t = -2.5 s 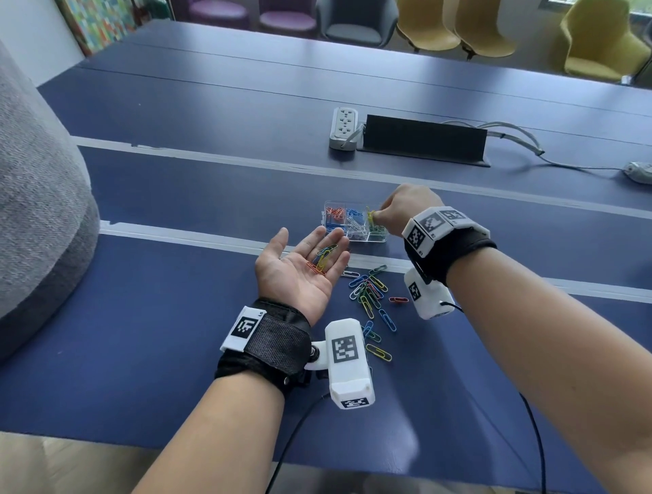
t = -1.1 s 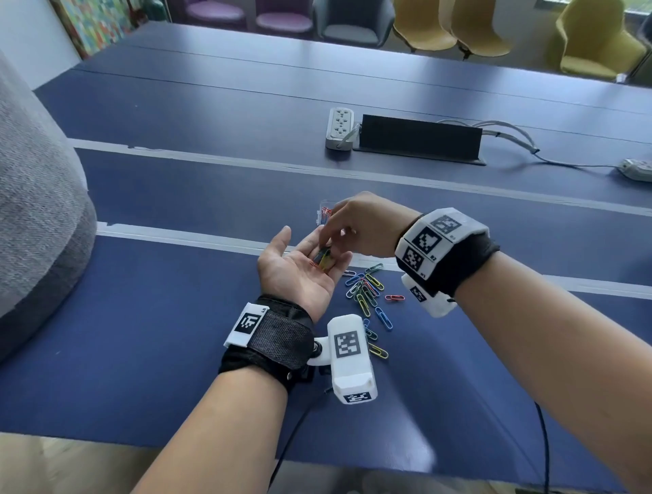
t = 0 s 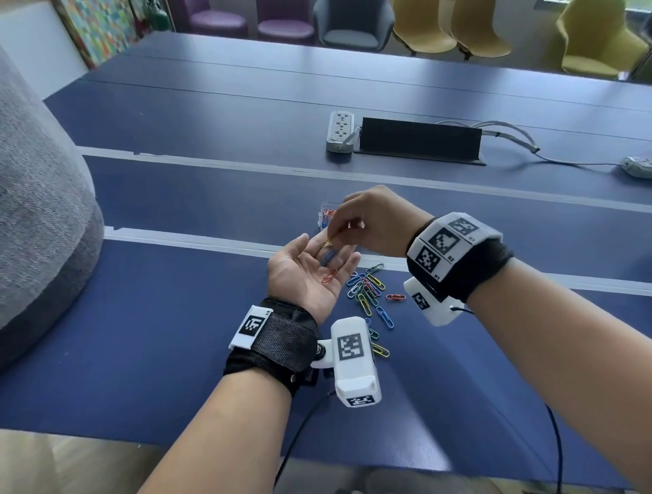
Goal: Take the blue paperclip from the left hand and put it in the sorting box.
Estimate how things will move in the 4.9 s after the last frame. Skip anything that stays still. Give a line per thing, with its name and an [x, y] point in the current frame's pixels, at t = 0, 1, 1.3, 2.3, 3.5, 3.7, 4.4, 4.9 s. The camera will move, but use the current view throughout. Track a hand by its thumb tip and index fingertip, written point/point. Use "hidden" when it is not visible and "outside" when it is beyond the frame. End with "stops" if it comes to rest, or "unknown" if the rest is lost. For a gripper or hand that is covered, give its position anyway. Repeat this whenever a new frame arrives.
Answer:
red paperclip: [329, 277] [324, 277] [324, 277] [321, 279] [321, 275] [315, 273] [314, 272] hidden
left hand: [310, 236]/[343, 228] [303, 234]/[335, 229] [301, 231]/[339, 228] [308, 235]/[333, 231] [312, 246]/[329, 228] [315, 261]/[322, 231] [311, 236]/[324, 229] [292, 224]/[336, 231]
right hand: [337, 238]/[329, 237] [349, 205]/[358, 210] [330, 249]/[319, 244] [384, 198]/[367, 200] [359, 197]/[343, 202] [355, 191]/[337, 191] [372, 211]/[362, 211] [324, 242]/[311, 246]

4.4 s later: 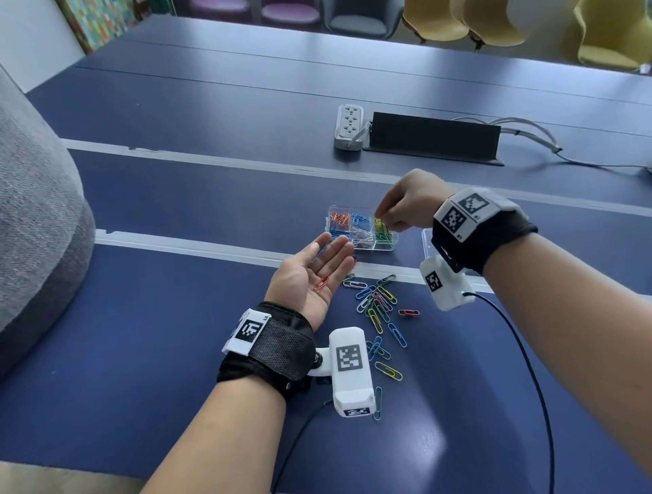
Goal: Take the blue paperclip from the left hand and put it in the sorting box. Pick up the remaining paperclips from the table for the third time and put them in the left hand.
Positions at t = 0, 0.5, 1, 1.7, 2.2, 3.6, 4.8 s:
blue paperclip: [321, 268] [328, 257] [352, 198] hidden hidden hidden hidden
red paperclip: [321, 284] hidden hidden [321, 276] [345, 209] hidden hidden
left hand: [317, 244]/[332, 238] [298, 233]/[346, 241] [322, 282]/[334, 241] [290, 231]/[325, 228] [303, 239]/[326, 236] [357, 339]/[355, 269] [356, 309]/[359, 292]
right hand: [383, 217]/[373, 217] [332, 252]/[318, 256] [355, 192]/[350, 193] [320, 282]/[309, 274] [344, 197]/[339, 194] [382, 341]/[378, 271] [356, 340]/[357, 290]

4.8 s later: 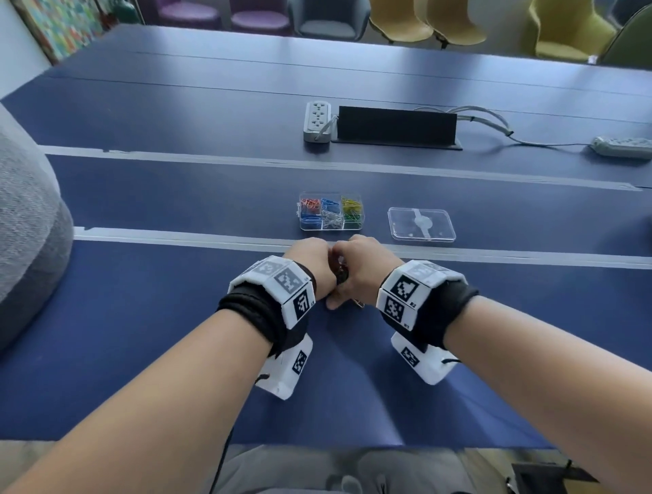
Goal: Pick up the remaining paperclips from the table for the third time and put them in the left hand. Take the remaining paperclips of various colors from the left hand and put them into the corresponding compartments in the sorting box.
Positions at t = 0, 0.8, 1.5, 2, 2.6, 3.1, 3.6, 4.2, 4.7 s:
pile of assorted colored paperclips: [340, 274] [319, 268] [294, 265] [294, 274] [312, 255] [302, 249] [309, 245] [312, 243] [301, 244]
left hand: [328, 283]/[332, 268] [306, 238]/[332, 260] [295, 246]/[313, 247] [288, 246]/[311, 252] [304, 235]/[328, 232] [292, 227]/[324, 217] [310, 225]/[326, 217] [316, 212]/[327, 214] [305, 226]/[314, 223]
right hand: [329, 308]/[329, 266] [325, 245]/[318, 249] [337, 293]/[331, 277] [347, 274]/[339, 264] [322, 227]/[302, 220] [301, 246]/[297, 232] [298, 204]/[307, 203] [312, 203]/[309, 201] [318, 212]/[312, 206]

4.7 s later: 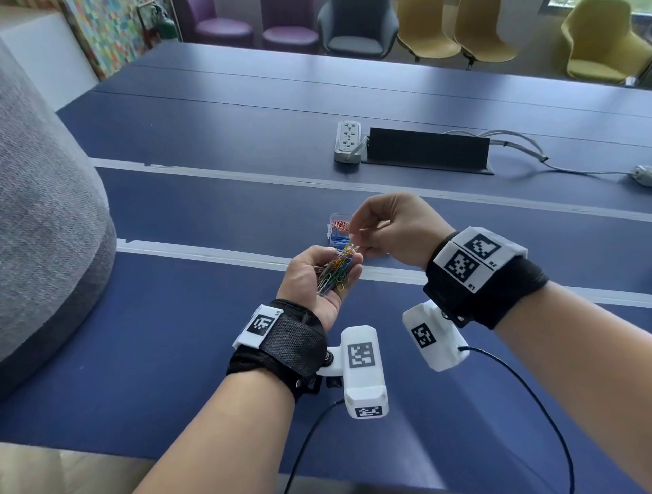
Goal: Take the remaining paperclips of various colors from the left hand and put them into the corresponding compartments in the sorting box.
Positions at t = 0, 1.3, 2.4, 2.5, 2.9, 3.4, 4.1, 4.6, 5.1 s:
left hand: [338, 253]/[348, 251] [338, 255]/[342, 243] [330, 260]/[351, 237] [329, 260]/[350, 237] [325, 259]/[346, 240] [320, 259]/[340, 239] [337, 272]/[353, 242] [335, 264]/[348, 242] [334, 268]/[356, 240]
right hand: [353, 239]/[349, 235] [376, 230]/[361, 233] [379, 206]/[398, 216] [378, 201]/[395, 212] [395, 208]/[375, 211] [394, 196]/[371, 200] [357, 268]/[349, 265] [371, 247]/[349, 252] [354, 255]/[348, 248]

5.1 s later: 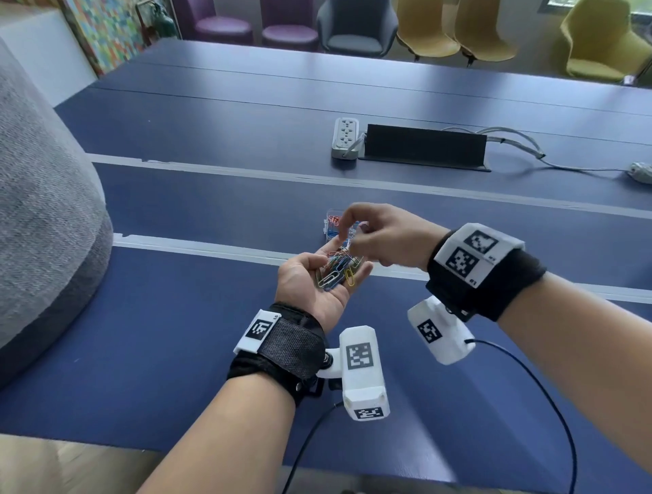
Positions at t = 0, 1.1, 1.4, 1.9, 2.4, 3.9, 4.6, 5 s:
pile of assorted colored paperclips: [338, 271] [325, 264] [323, 265] [325, 266] [328, 272] [330, 259] [335, 266] [334, 265]
left hand: [329, 262]/[351, 234] [315, 255]/[333, 234] [313, 255]/[332, 235] [317, 261]/[332, 235] [320, 261]/[340, 234] [325, 264]/[342, 230] [325, 264]/[351, 232] [323, 259]/[351, 228]
right hand: [349, 248]/[343, 241] [365, 196]/[360, 203] [359, 211]/[345, 210] [350, 208]/[336, 206] [341, 286]/[332, 277] [376, 210]/[370, 208] [358, 251]/[349, 246] [367, 227]/[351, 231]

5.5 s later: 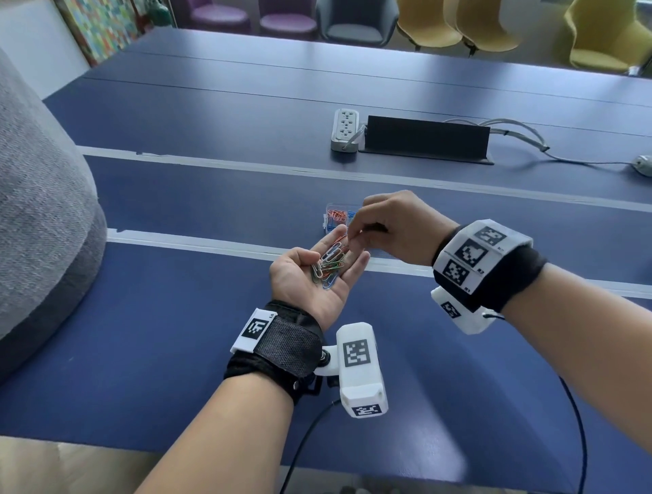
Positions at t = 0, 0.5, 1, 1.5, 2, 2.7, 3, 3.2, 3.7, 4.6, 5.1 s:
pile of assorted colored paperclips: [331, 264] [330, 270] [327, 278] [330, 269] [327, 268] [328, 270] [329, 274] [330, 275] [332, 287] [336, 273] [331, 276]
left hand: [322, 256]/[350, 228] [323, 253]/[350, 228] [322, 249]/[352, 237] [324, 247]/[350, 237] [320, 246]/[345, 235] [321, 246]/[345, 235] [322, 250]/[346, 238] [324, 251]/[347, 238] [304, 241]/[347, 235] [340, 280]/[352, 230] [322, 265]/[354, 234]
right hand: [351, 240]/[349, 240] [353, 212]/[364, 233] [330, 271]/[330, 271] [359, 235]/[354, 240] [385, 219]/[379, 222] [395, 213]/[372, 215] [400, 212]/[370, 213] [384, 207]/[361, 214] [319, 283]/[316, 276] [345, 248]/[336, 258] [340, 257]/[336, 258]

